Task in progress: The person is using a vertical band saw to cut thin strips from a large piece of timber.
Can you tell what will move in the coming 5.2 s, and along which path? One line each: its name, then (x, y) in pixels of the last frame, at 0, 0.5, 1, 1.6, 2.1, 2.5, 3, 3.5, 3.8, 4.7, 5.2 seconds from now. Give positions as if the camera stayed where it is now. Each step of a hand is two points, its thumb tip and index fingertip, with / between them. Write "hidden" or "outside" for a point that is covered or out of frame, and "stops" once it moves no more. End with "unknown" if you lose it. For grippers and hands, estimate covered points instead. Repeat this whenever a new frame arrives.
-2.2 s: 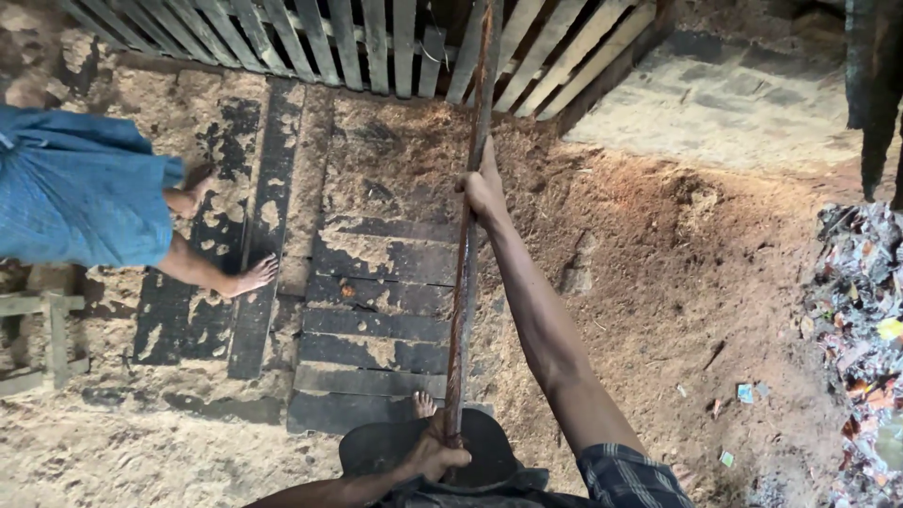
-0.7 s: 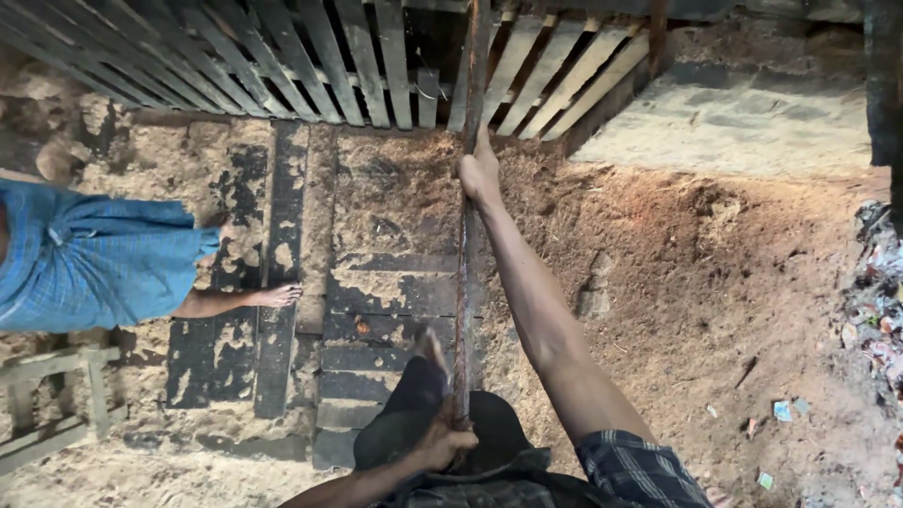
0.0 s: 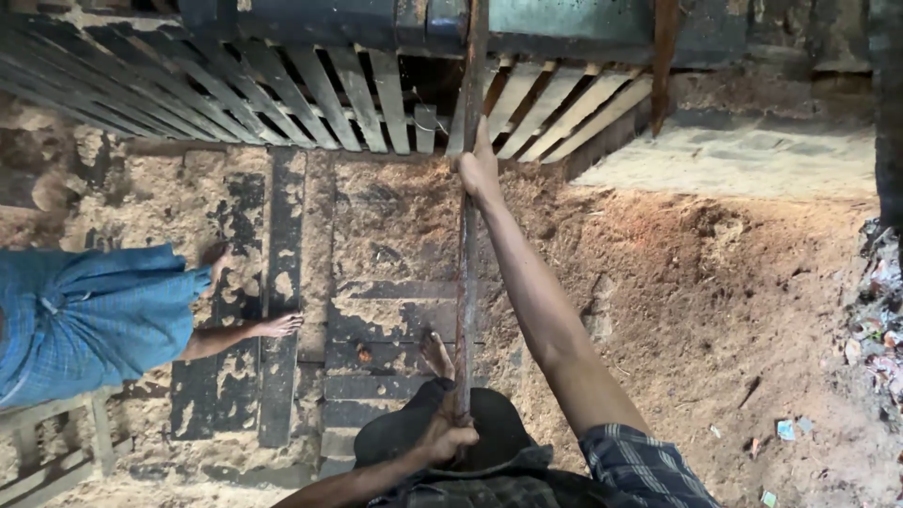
thin brown wood strip: (468, 212) (475, 173) (498, 120) (455, 121) (509, 34) hidden hidden hidden hidden hidden hidden
reddish wood strip with pointed end: (663, 59) (663, 59) (663, 59) (701, 97) (631, 77) (500, 169) (445, 279) (448, 246) (483, 193) (507, 56) (449, 131)
left hand: (472, 435)/(468, 407) (479, 382)/(479, 362) (472, 324)/(473, 318) (474, 248)/(474, 247) (489, 208)/(497, 217) (465, 313)/(467, 318) (441, 471)/(439, 455) (449, 415)/(450, 406) (463, 381)/(459, 369) (475, 279)/(473, 282) (444, 313)/(445, 312)
right hand: (457, 162)/(484, 105) (442, 221)/(484, 176) (465, 190)/(509, 154) (596, 173)/(662, 134) (574, 171)/(590, 158) (496, 262)/(476, 271) (435, 337)/(471, 293) (450, 239)/(483, 196) (479, 198)/(517, 163) (506, 70)/(530, 61) (471, 137)/(491, 126)

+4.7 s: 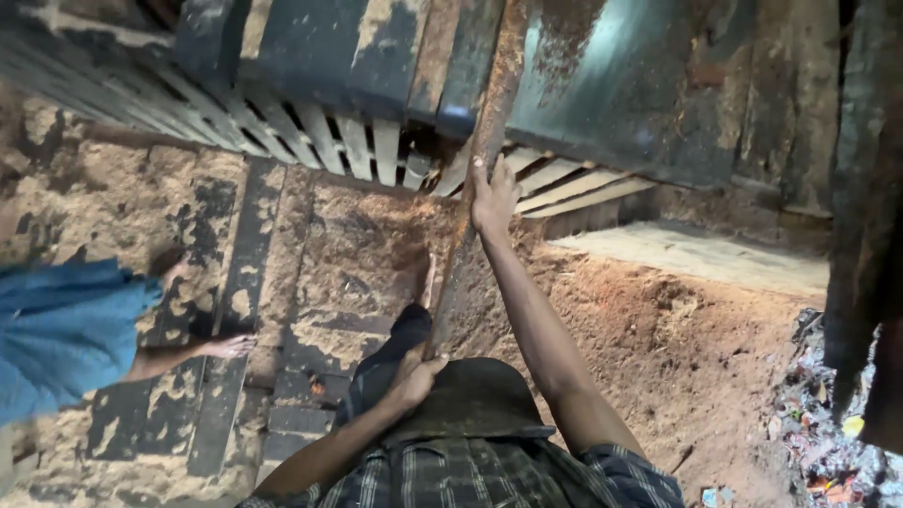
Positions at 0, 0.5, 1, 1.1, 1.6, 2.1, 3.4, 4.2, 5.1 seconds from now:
reddish wood strip with pointed end: (481, 162) (425, 223) (373, 203) (370, 200) (483, 153) hidden hidden hidden hidden
long dark narrow wood strip: hidden hidden (846, 337) (846, 337) (786, 266) (782, 273) (694, 317) (476, 334) (514, 351)
left hand: (445, 357)/(443, 358) (414, 390)/(414, 389) (401, 376)/(395, 384) (397, 377)/(394, 376) (524, 341)/(492, 315) (492, 366)/(497, 359) (615, 483)/(602, 448) outside outside
right hand: (478, 164)/(499, 152) (444, 227)/(463, 213) (678, 289)/(702, 280) (737, 290)/(809, 291) (716, 321)/(727, 312) (670, 327)/(678, 318) (674, 396)/(683, 414) outside/(468, 502) (490, 300)/(532, 266)

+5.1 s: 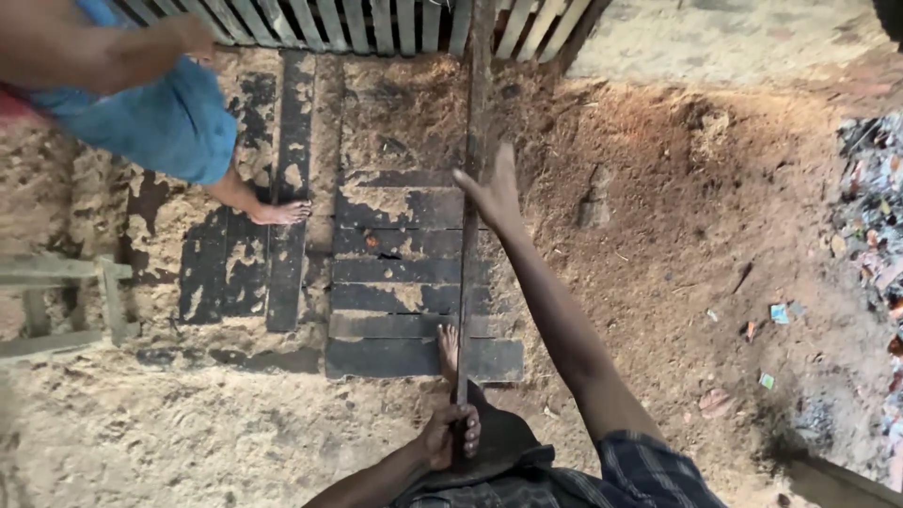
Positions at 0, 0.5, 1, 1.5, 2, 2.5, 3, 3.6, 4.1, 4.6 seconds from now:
long dark narrow wood strip: (471, 212) (465, 199) (459, 183) (459, 153) (465, 139) (475, 130) (481, 124) (493, 103) (494, 83) (493, 78)
left hand: (466, 406)/(469, 424) (469, 401)/(461, 413) (472, 387)/(465, 397) (466, 353)/(455, 367) (472, 338)/(461, 350) (470, 331)/(458, 341) (473, 326)/(464, 335) (478, 306)/(469, 316) (480, 288)/(468, 297) (481, 269)/(464, 282)
right hand: (458, 173)/(509, 145) (448, 146)/(484, 102) (441, 134)/(472, 87) (448, 104)/(474, 58) (452, 88)/(481, 41) (465, 68)/(504, 7) (485, 63)/(507, 4) (475, 14)/outside outside (501, 44)/(527, 15)

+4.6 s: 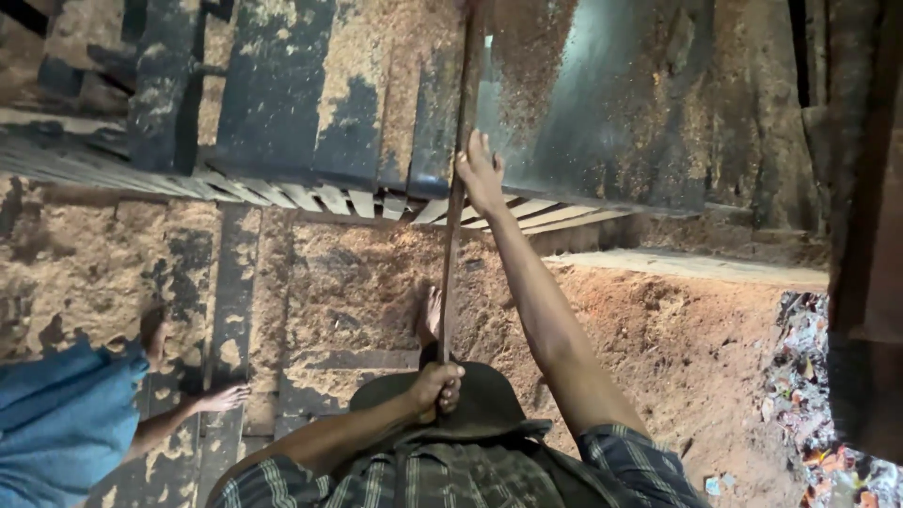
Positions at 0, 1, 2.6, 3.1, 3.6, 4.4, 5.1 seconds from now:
long dark narrow wood strip: (457, 190) (461, 142) hidden hidden hidden hidden hidden
wide reddish-brown plank: (875, 190) hidden (841, 318) (595, 282) (495, 218) (484, 250) (428, 385)
left hand: (461, 369)/(445, 385) (221, 160)/(214, 127) (266, 414)/(254, 397) (402, 381)/(400, 362) (429, 262)/(431, 253) (438, 331)/(444, 320) outside/(412, 482)
right hand: (461, 157)/(482, 129) (470, 223)/(472, 190) (860, 371)/(843, 341) (545, 389)/(550, 384) (556, 317)/(582, 295) (495, 334)/(506, 302) (466, 502)/(482, 449)

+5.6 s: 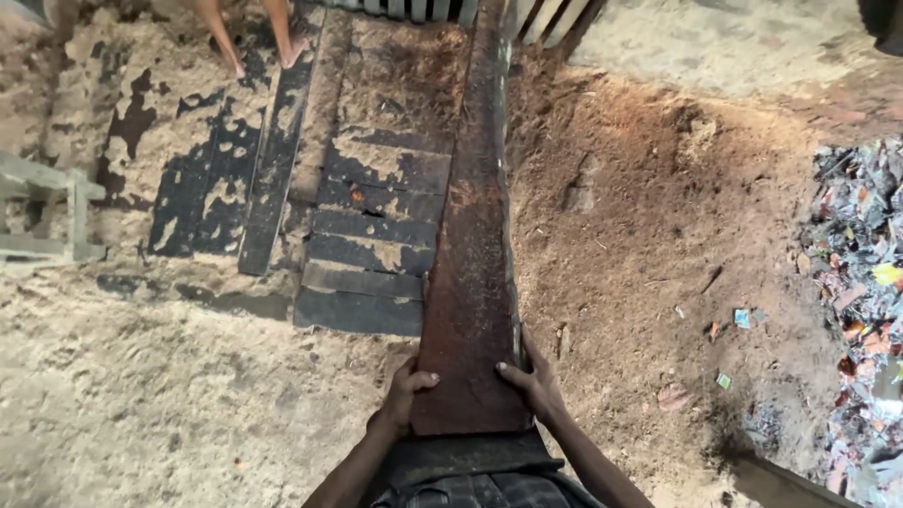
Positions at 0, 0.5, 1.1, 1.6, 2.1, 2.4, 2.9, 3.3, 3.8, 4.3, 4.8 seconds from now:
wide reddish-brown plank: (473, 240) (447, 270) (422, 292) (397, 306) (393, 305) (390, 277) (410, 216) (404, 192) (410, 185) (406, 139) (419, 68)
left hand: (430, 377)/(440, 354) (409, 405)/(413, 383) (386, 444)/(390, 411) (365, 462)/(378, 419) (362, 450)/(370, 413) (353, 426)/(371, 392) (359, 367)/(376, 338) (362, 349)/(375, 320) (365, 339)/(383, 313) (361, 299)/(379, 278) (369, 233)/(387, 214)
right hand: (498, 368)/(524, 326) (473, 399)/(503, 349) (449, 440)/(486, 384) (435, 443)/(469, 391) (428, 436)/(462, 382) (425, 413)/(462, 360) (419, 286)/(473, 239) (409, 258)/(462, 213) (415, 252)/(464, 205) (410, 204)/(458, 157) (422, 137)/(463, 91)

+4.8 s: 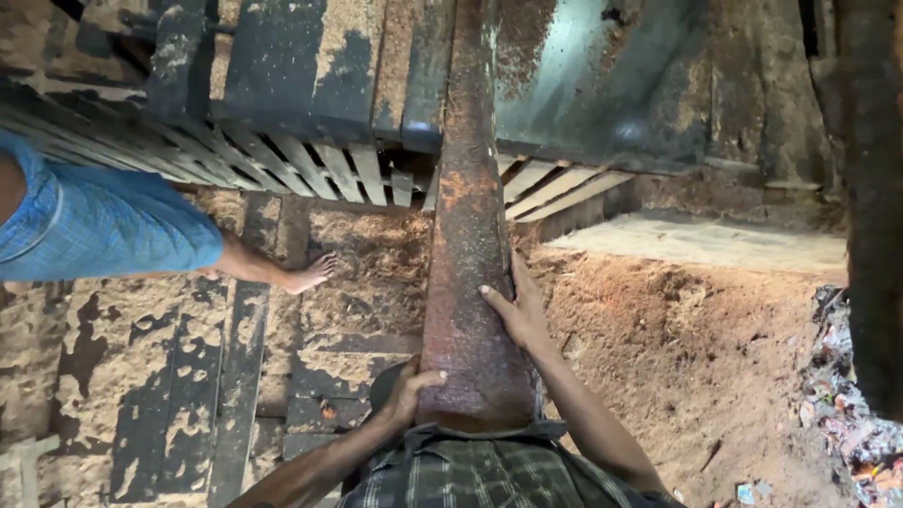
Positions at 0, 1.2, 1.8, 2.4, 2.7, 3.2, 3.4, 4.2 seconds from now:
wide reddish-brown plank: (470, 233) (472, 134) (390, 131) (462, 45) hidden hidden hidden hidden
orange-brown wood strip with bark edge: hidden hidden (854, 306) (854, 306) (735, 234) (517, 232) (504, 290) (425, 338)
left hand: (435, 377)/(442, 351) (432, 300)/(417, 259) (368, 245)/(368, 226) (414, 196)/(383, 170) (557, 252)/(546, 231) (451, 379)/(453, 361) (437, 497)/(435, 474) outside
right hand: (482, 290)/(507, 246) (493, 227)/(521, 185) (535, 151)/(543, 130) (796, 320)/(867, 304) (746, 300)/(741, 294) (505, 298)/(500, 286) (534, 268)/(537, 250) (410, 376)/(437, 329)

